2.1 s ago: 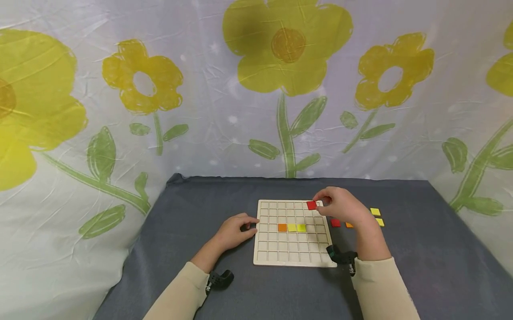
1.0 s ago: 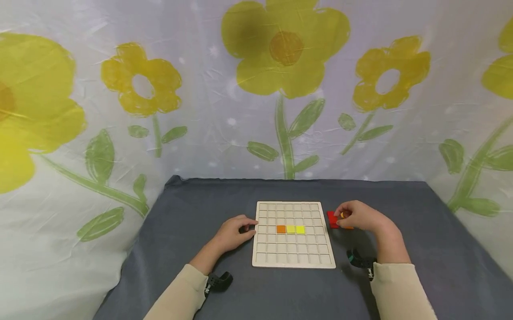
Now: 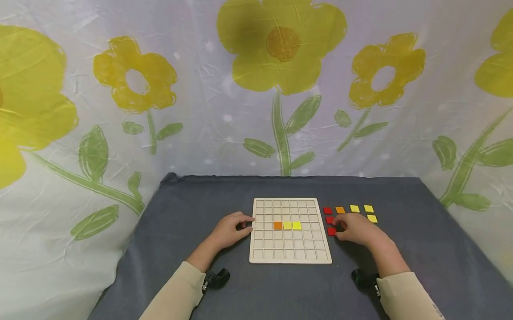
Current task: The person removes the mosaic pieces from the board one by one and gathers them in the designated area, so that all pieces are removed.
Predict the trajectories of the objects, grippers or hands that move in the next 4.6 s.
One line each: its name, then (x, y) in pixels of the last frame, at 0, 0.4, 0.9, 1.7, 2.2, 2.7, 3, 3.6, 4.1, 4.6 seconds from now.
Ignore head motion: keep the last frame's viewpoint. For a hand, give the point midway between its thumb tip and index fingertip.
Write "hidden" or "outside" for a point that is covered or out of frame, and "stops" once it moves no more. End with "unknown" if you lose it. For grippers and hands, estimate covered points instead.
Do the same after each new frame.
orange square tile: (277, 226) (277, 226) (277, 226) (277, 226) (277, 226) (277, 226) (278, 226) (287, 214) (308, 203) (327, 204)
right hand: (326, 230) (324, 217) (306, 212) (278, 216) (274, 223) (274, 225) (275, 225) (283, 215) (305, 203) (325, 204)

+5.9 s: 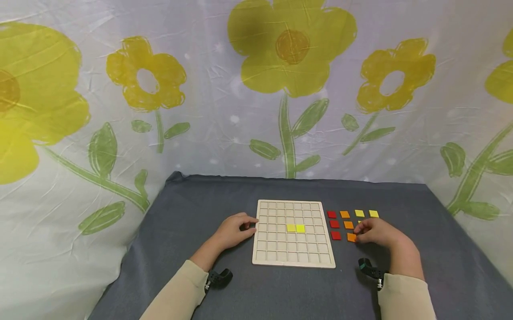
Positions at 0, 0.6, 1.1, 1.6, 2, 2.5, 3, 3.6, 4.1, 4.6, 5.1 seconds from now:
pale yellow square tile: (291, 228) (291, 228) (291, 228) (291, 228) (291, 228) (291, 227) (291, 228) (291, 227) (294, 219) (322, 208) (349, 212)
right hand: (347, 234) (318, 216) (298, 219) (288, 225) (286, 228) (285, 227) (286, 228) (285, 227) (291, 218) (318, 208) (343, 211)

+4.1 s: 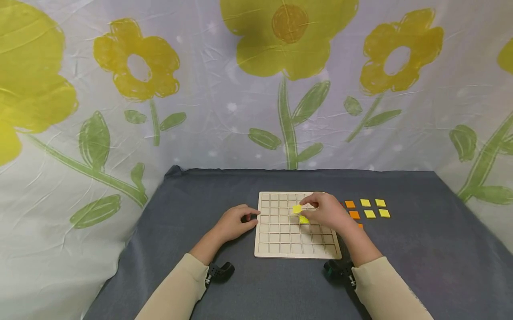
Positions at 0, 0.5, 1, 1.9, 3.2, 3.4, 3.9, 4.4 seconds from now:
pale yellow square tile: (297, 209) (326, 196) (354, 200) (373, 226) stops
right hand: (294, 209) (322, 196) (348, 200) (368, 224) (328, 197) (313, 205) (299, 219) (299, 218)

